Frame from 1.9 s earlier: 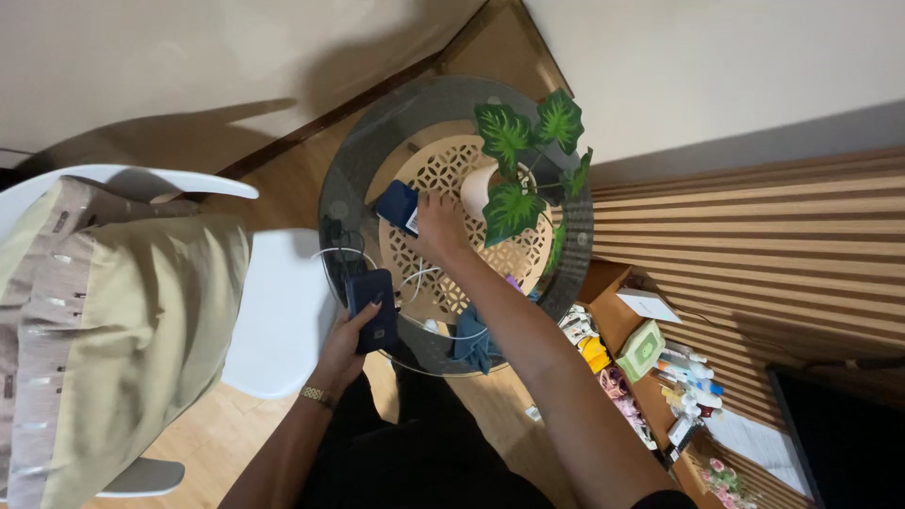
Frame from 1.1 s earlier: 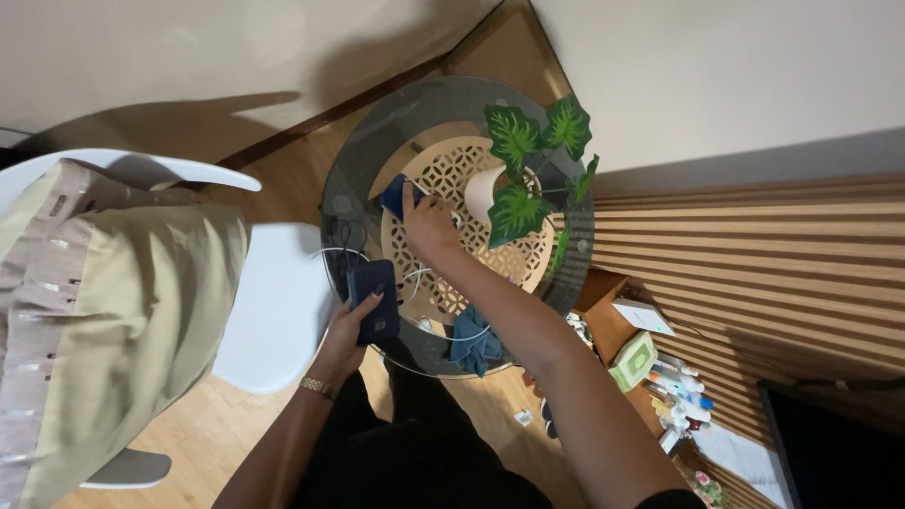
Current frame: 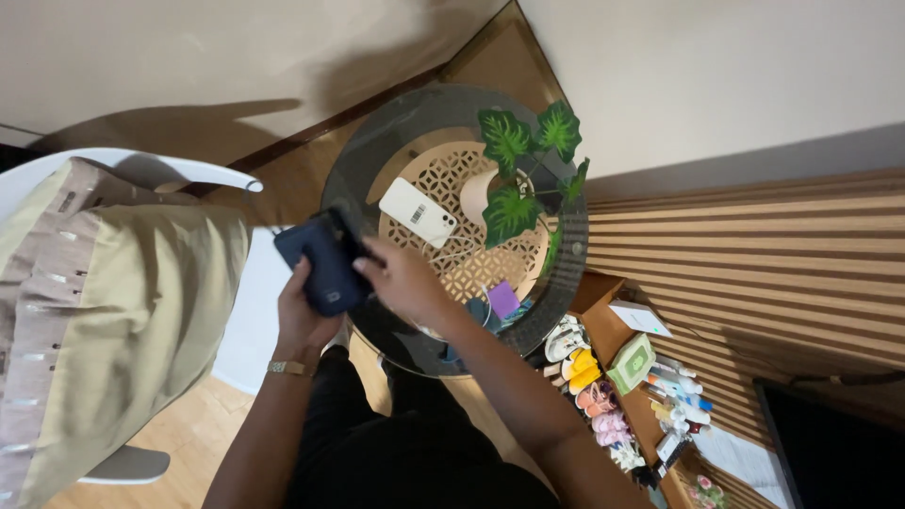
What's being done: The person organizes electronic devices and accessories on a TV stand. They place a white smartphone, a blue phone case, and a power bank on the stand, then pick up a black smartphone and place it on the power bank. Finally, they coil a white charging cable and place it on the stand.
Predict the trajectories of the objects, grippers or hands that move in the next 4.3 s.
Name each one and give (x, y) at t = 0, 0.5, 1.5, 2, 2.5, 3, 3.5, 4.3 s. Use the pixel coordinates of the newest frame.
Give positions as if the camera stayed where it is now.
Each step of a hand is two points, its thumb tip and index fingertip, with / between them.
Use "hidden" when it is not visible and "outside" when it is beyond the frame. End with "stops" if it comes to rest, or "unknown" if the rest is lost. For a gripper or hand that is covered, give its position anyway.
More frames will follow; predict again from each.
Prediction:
navy power bank with loop strap: (320, 266) (292, 307) (274, 305) (267, 309) (279, 302) (332, 293) (520, 452) outside
blue phone with barcode sticker: (348, 247) (320, 300) (312, 302) (304, 305) (318, 301) (365, 306) (521, 489) outside
white smartphone: (419, 212) (401, 215) (385, 211) (386, 217) (401, 208) (516, 258) outside outside
left hand: (305, 254)/(326, 245) (271, 294)/(291, 290) (258, 290)/(274, 284) (253, 291)/(267, 289) (267, 284)/(281, 283) (317, 269)/(344, 268) (533, 430)/(546, 441) outside
right hand: (355, 264)/(358, 240) (408, 235)/(423, 198) (390, 236)/(398, 197) (382, 238)/(394, 197) (398, 206)/(414, 205) (524, 264)/(532, 248) outside outside

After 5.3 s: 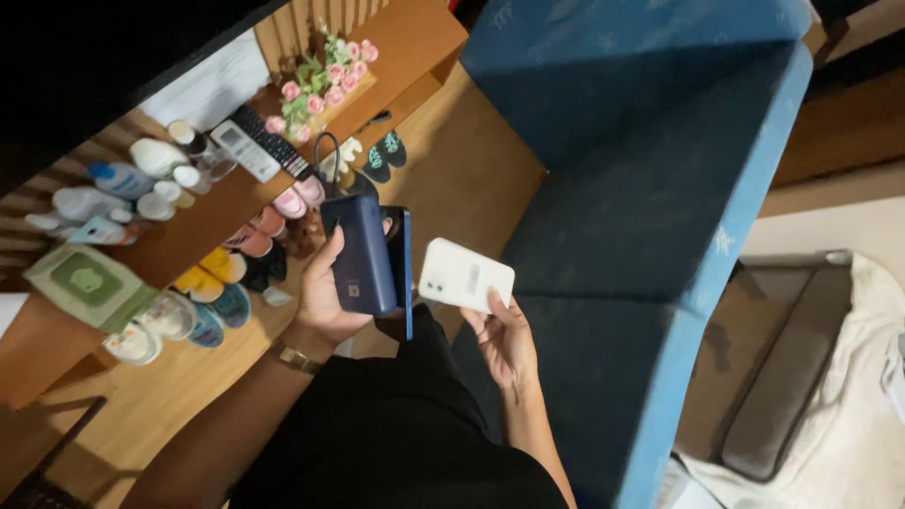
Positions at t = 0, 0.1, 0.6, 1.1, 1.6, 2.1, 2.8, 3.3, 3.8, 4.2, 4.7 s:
navy power bank with loop strap: (359, 254) (386, 229) (452, 113) (443, 34) (434, 68) (452, 80) (446, 78) (448, 83) (443, 78) (428, 19) outside
blue phone with barcode sticker: (399, 273) (424, 246) (489, 120) (478, 35) (456, 51) (466, 57) (460, 54) (460, 60) (455, 54) outside outside
white smartphone: (467, 277) (514, 223) (534, 55) (489, 1) (436, 19) (386, 13) (367, 2) (368, 19) outside outside outside
left hand: (343, 222)/(383, 213) (368, 192)/(408, 189) (434, 82)/(456, 92) (417, 11)/(441, 16) (413, 64)/(416, 54) (436, 89)/(430, 74) (430, 86)/(423, 74) (432, 90)/(419, 86) (425, 83)/(416, 78) (402, 18)/(410, 14) outside
right hand: (491, 292)/(489, 278) (523, 258)/(519, 245) (524, 104)/(519, 105) (472, 43)/(472, 65) (444, 63)/(436, 56) (402, 54)/(398, 42) (391, 33)/(391, 48) (387, 56)/(389, 60) (386, 36)/(388, 41) outside/(426, 25) outside/(438, 0)

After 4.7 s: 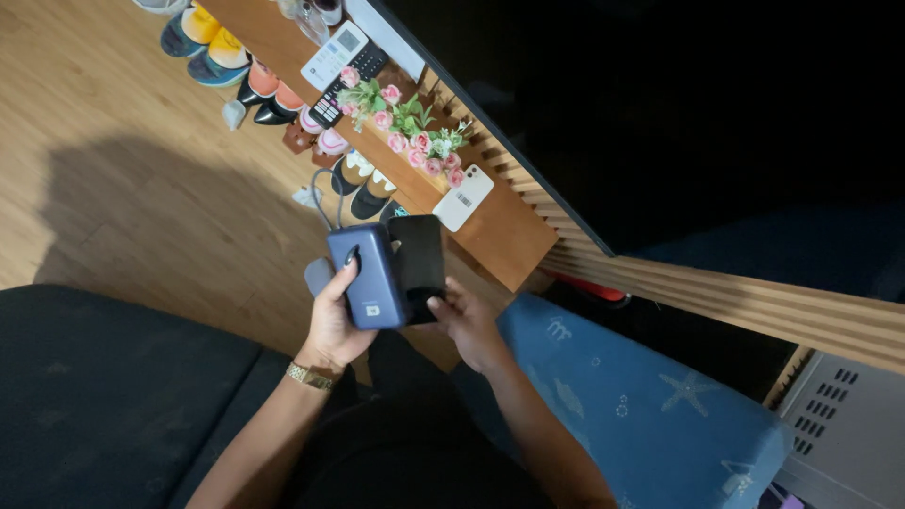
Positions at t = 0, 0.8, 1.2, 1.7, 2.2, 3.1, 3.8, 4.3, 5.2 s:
navy power bank with loop strap: (368, 277) (350, 298) (385, 298) (403, 276) (355, 293) (333, 304) stops
blue phone with barcode sticker: (417, 269) (463, 277) (466, 265) (451, 239) (463, 196) (461, 196) (458, 189) (462, 187) (464, 181)
left hand: (358, 246)/(374, 254) (338, 268)/(382, 269) (388, 282)/(397, 283) (411, 257)/(415, 262) (360, 277)/(365, 284) (337, 290)/(344, 299) (336, 285)/(340, 296) (339, 281)/(341, 294) (336, 276)/(336, 290)
right hand: (429, 298)/(427, 276) (493, 288)/(478, 283) (473, 275)/(466, 274) (445, 282)/(447, 275) (464, 222)/(474, 219) (462, 216)/(476, 215) (421, 216)/(478, 210) (427, 207)/(482, 208) (434, 211)/(484, 204)

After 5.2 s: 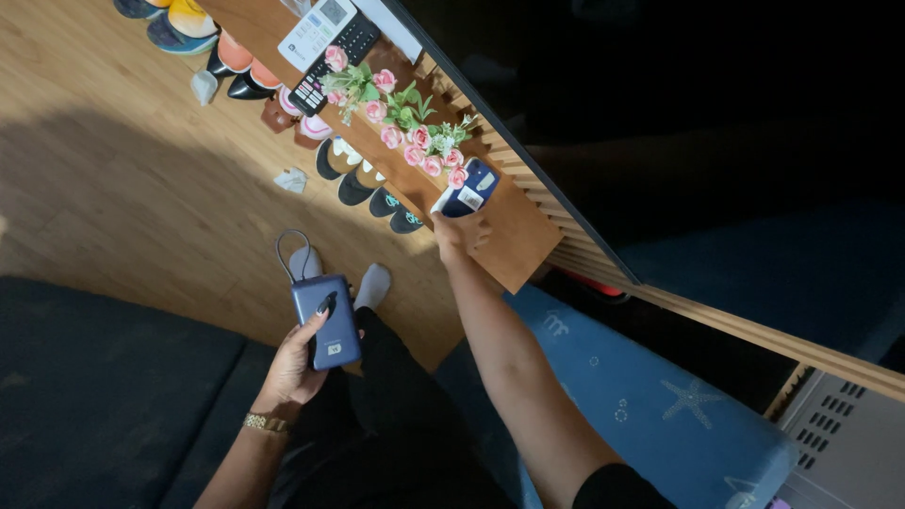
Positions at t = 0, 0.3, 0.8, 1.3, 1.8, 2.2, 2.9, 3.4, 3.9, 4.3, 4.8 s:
navy power bank with loop strap: (327, 322) (327, 323) (329, 318) (330, 316) (325, 313) (327, 312) (372, 292) (446, 286) (481, 228) (498, 198) (507, 206)
blue phone with barcode sticker: (468, 192) (471, 192) (470, 188) (474, 185) (473, 186) (477, 185) (474, 161) stops
left hand: (337, 296)/(337, 309) (337, 296)/(339, 308) (341, 290)/(342, 304) (342, 289)/(344, 301) (338, 290)/(338, 303) (339, 287)/(339, 297) (383, 280)/(382, 280) (468, 285)/(449, 273) (465, 266)/(443, 261) (450, 276)/(442, 267) (443, 271)/(435, 265)
right hand: (434, 218)/(485, 211) (434, 214)/(482, 214) (426, 210)/(483, 209) (436, 206)/(484, 208) (436, 205)/(479, 213) (438, 200)/(482, 212) (366, 327)/(397, 289) (407, 312)/(428, 289) (455, 231)/(469, 242) (465, 206)/(503, 216) (479, 221)/(514, 229)

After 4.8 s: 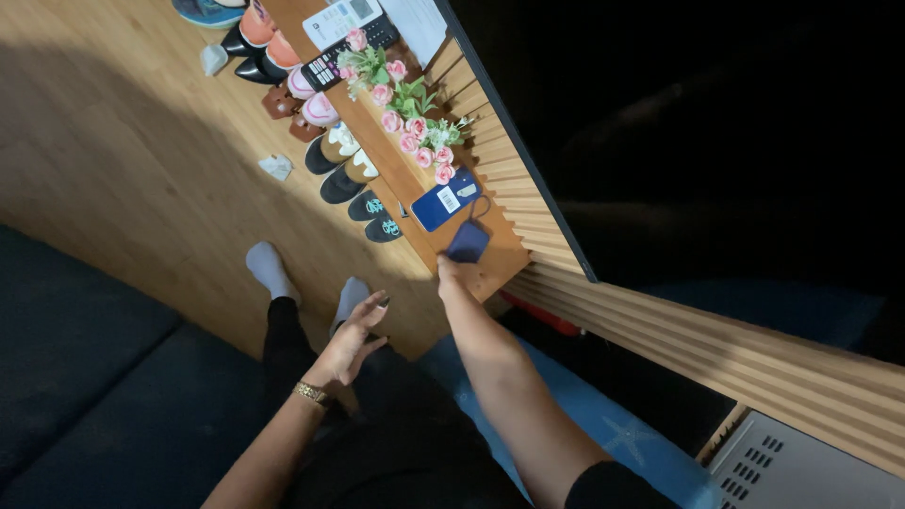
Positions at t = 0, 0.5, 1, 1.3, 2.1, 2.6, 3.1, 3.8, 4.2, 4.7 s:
navy power bank with loop strap: (465, 246) (473, 281) (474, 242) (472, 246) (469, 224) (471, 222) stops
left hand: (388, 299)/(383, 291) (393, 307)/(388, 299) (377, 314)/(375, 308) (377, 312)/(376, 306) (375, 312)/(373, 307) (373, 313)/(370, 308) (373, 312)/(369, 308) (372, 310)/(369, 305) (373, 306)/(373, 299) (321, 256)/(317, 248)
right hand: (436, 255)/(467, 268) (467, 297)/(490, 269) (479, 254)/(512, 236) (441, 265)/(490, 248) (439, 247)/(485, 225) (440, 245)/(487, 223) (441, 243)/(488, 221) (440, 242)/(488, 220) (445, 255)/(477, 231) (333, 257)/(332, 217)

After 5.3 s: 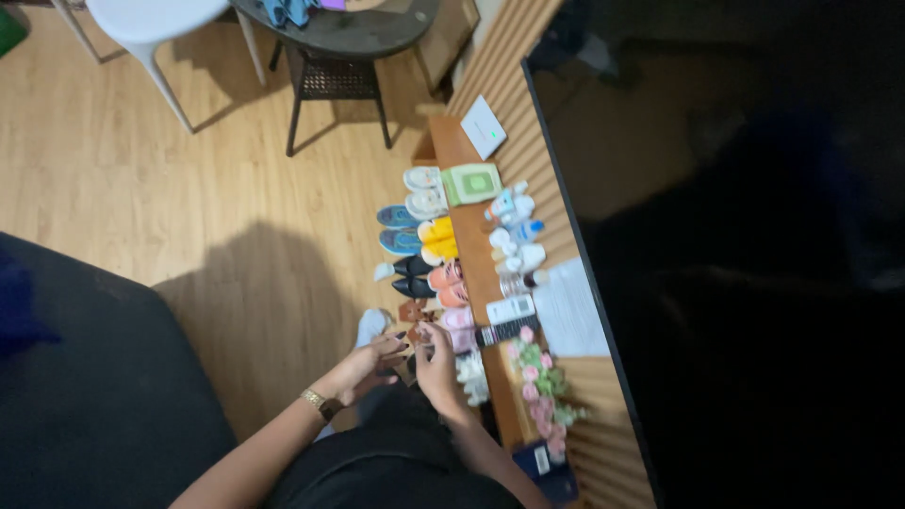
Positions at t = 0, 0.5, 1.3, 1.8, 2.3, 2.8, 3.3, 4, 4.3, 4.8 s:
black smartphone with white back and round camera: hidden outside outside outside outside outside outside (413, 124) (413, 211) (395, 343)
left hand: (404, 338)/(405, 335) (322, 196)/(327, 201) outside outside outside outside outside/(305, 4) (407, 102)/(411, 111) (414, 200)/(426, 205) (389, 342)/(407, 336)
right hand: (420, 343)/(420, 322) (330, 230)/(327, 216) (337, 29)/(342, 8) outside outside outside outside (413, 156)/(417, 157) (402, 239)/(410, 237) (382, 360)/(386, 362)

